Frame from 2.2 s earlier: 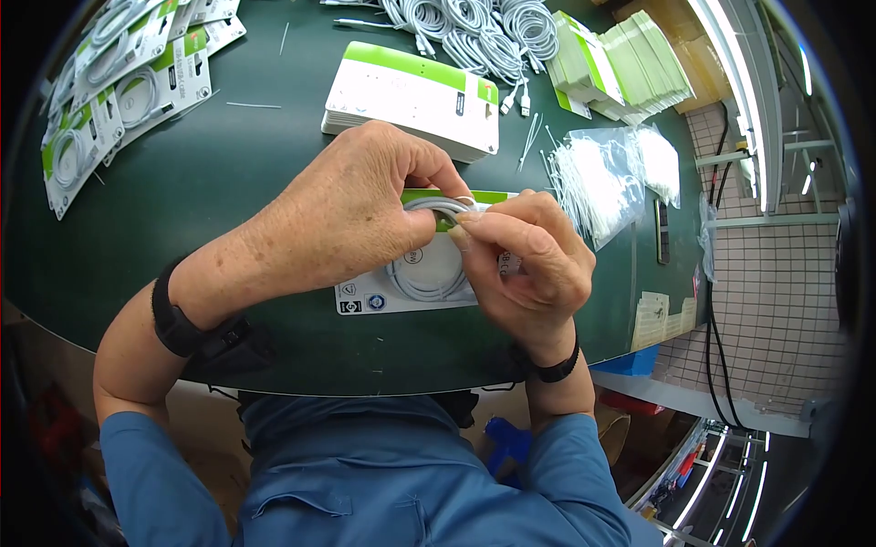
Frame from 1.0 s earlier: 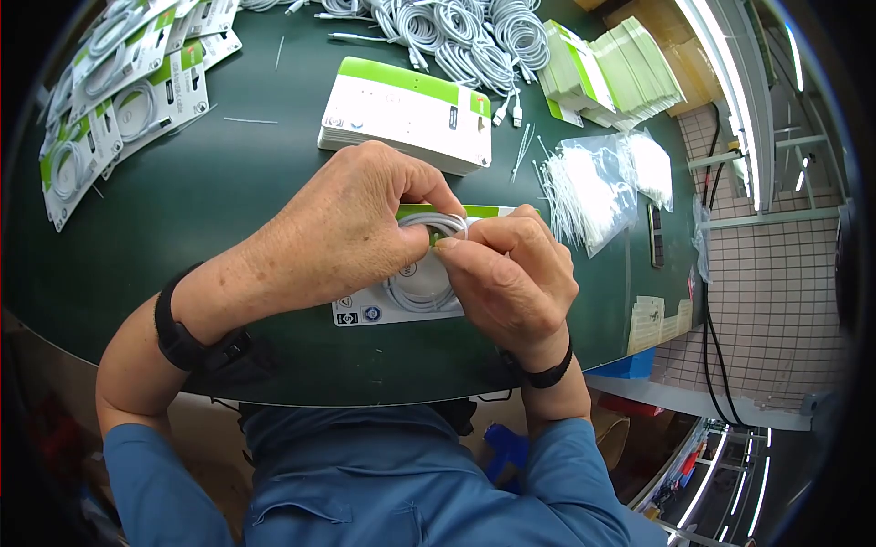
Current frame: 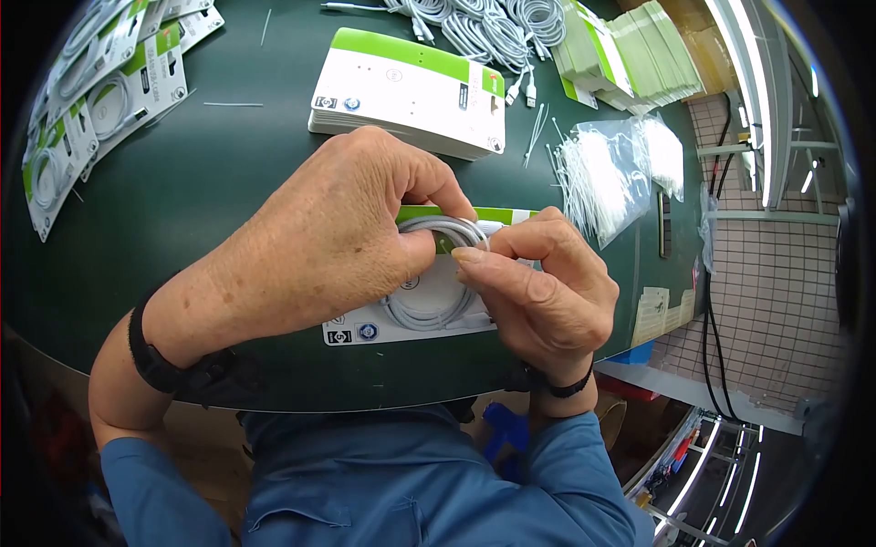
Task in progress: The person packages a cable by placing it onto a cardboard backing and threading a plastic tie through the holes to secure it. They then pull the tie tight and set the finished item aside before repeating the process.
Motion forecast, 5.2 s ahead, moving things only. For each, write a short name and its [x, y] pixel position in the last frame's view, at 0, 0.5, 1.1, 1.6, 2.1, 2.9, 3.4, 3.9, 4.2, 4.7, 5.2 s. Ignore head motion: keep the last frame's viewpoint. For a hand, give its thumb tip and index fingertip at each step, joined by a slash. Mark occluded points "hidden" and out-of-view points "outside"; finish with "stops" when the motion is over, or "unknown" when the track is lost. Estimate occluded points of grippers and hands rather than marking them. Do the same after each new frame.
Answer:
green and white backing card: [438, 279] [438, 280] [439, 282] [440, 283] [437, 285] [453, 284] [454, 286] [494, 279] [501, 281] [498, 300] [477, 291]
coiled white USB cable: [433, 273] [436, 276] [434, 279] [435, 281] [432, 281] [432, 281] [436, 282] [450, 279] [457, 280] [453, 301] [447, 291]
white zip tie: [479, 237] [476, 240] [472, 243] [471, 244] [468, 245] [466, 241] [468, 243] [459, 232] [461, 233] [454, 247] [466, 216]
left hand: [415, 242]/[459, 224] [411, 245]/[455, 227] [414, 247]/[458, 229] [414, 250]/[454, 232] [416, 245]/[454, 231] [432, 246]/[457, 227] [430, 245]/[465, 225] [435, 231]/[489, 211] [438, 232]/[493, 208] [431, 259]/[489, 235] [429, 282]/[487, 259]
right hand: [469, 272]/[461, 255] [465, 268]/[467, 250] [465, 267]/[470, 253] [461, 266]/[474, 252] [454, 265]/[453, 261] [463, 272]/[450, 255] [464, 275]/[456, 253] [563, 186]/[560, 149] [516, 281]/[462, 193] [461, 250]/[474, 229] [488, 206]/[495, 207]

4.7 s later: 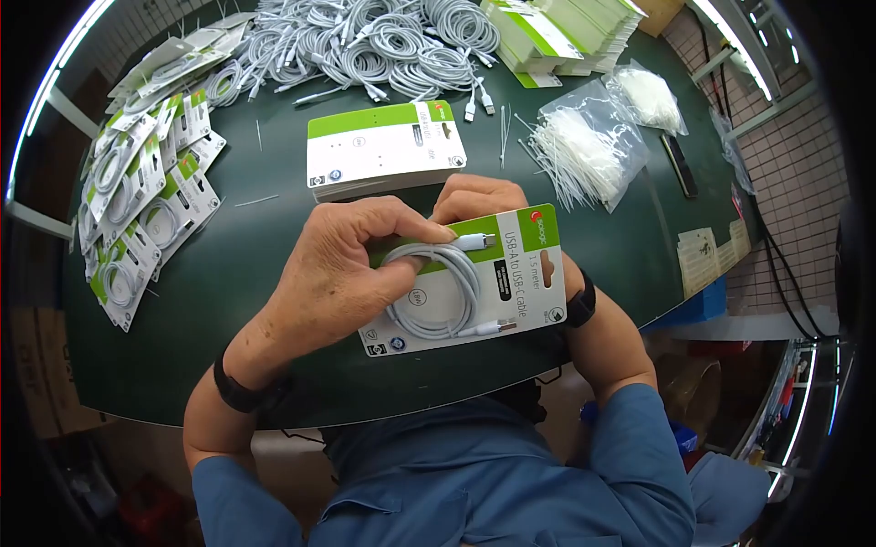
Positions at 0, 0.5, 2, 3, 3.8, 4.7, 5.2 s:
green and white backing card: [468, 282] [460, 281] [441, 244] [433, 228] [421, 196] [460, 194] [422, 141]
coiled white USB cable: [431, 291] [434, 287] [412, 252] [430, 228] [425, 201] [460, 201] [436, 159]
white zip tie: [433, 253] [439, 227] [405, 191] hidden hidden hidden hidden
left hand: [404, 265]/[443, 234] [419, 285]/[456, 253] [409, 239]/[422, 209] [396, 226]/[405, 179] [412, 192]/[384, 156] [441, 176]/[437, 148] [401, 135]/[403, 118]
right hand: [440, 254]/[444, 234] [457, 213]/[459, 212] [449, 229]/[450, 213] [446, 221]/[430, 178] [454, 187]/[461, 156] [474, 172]/[469, 162] [528, 130]/[520, 123]

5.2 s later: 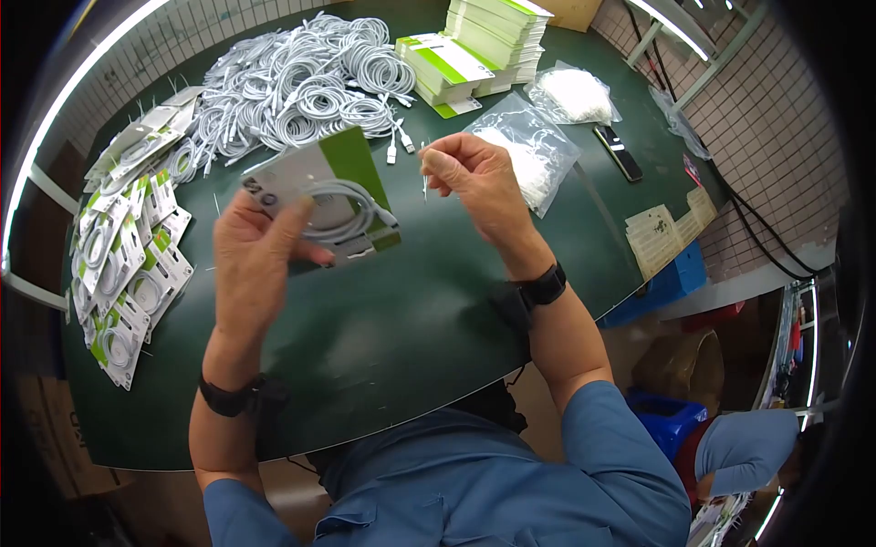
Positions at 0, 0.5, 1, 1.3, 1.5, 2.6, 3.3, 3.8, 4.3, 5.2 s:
green and white backing card: [323, 200] [252, 155] [258, 165] [265, 165] [275, 165] [295, 229] [291, 257] [291, 261] [291, 261] [363, 286]
coiled white USB cable: [337, 212] [273, 169] [273, 179] [282, 174] [290, 171] hidden hidden hidden hidden [366, 309]
white zip tie: hidden hidden hidden hidden hidden [255, 193] [269, 213] [274, 214] [278, 220] hidden
white zip tie: hidden hidden [436, 193] [439, 188] [438, 192] [394, 184] [404, 250] [373, 293] [356, 304] [369, 244]
left hand: [303, 200]/[307, 184] [248, 183]/[233, 158] [263, 187]/[248, 168] [268, 185]/[257, 166] [272, 187]/[267, 162] [315, 263]/[306, 247] [320, 288]/[294, 286] [326, 292]/[296, 289] [328, 294]/[303, 292] [346, 292]/[346, 287]
right hand: [422, 165]/[418, 160] [414, 172]/[422, 154] [443, 197]/[442, 187] [447, 191]/[448, 184] [446, 186]/[448, 184] [395, 193]/[398, 194] [376, 254]/[378, 242] [354, 298]/[351, 284] [346, 304]/[337, 298] [383, 243]/[380, 226]

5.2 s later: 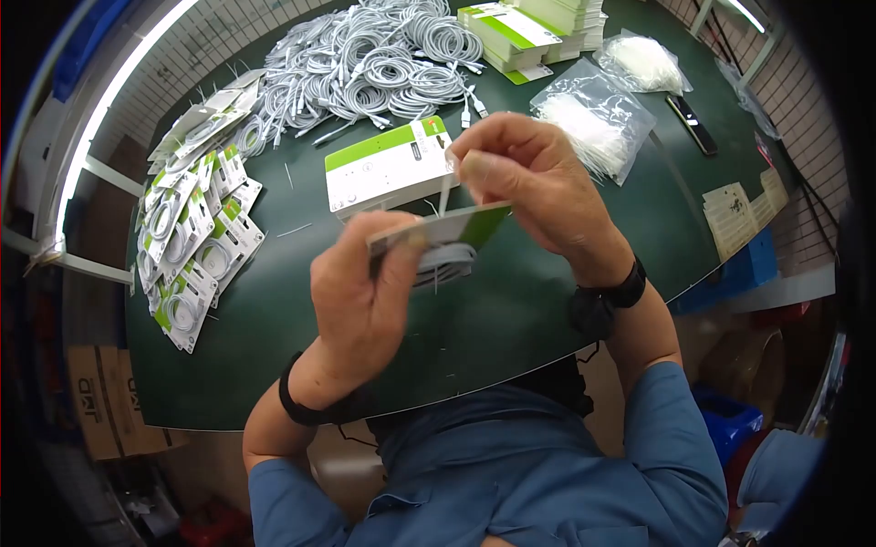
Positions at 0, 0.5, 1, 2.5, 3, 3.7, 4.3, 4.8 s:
green and white backing card: [438, 238] [421, 227] [419, 214] [419, 204] [420, 210] [421, 210] [437, 226] [440, 225]
coiled white USB cable: [441, 263] [419, 227] [422, 217] [425, 207] [425, 212] [428, 211] [443, 228] [443, 227]
white zip tie: [445, 194] [419, 216] [434, 213] [430, 235] [445, 248] [460, 225] [454, 165] [446, 205]
left hand: [420, 244]/[420, 239] [376, 174]/[395, 158] [405, 195]/[401, 161] [399, 193]/[393, 155] [403, 195]/[398, 159] [406, 198]/[400, 160] [430, 211]/[422, 171] [429, 212]/[424, 171]
right hand: [459, 193]/[456, 175] [436, 214]/[414, 210] [432, 206]/[422, 201] [434, 222]/[428, 220] [429, 229]/[425, 224] [433, 238]/[445, 220] [450, 180]/[445, 161] [459, 217]/[439, 214]

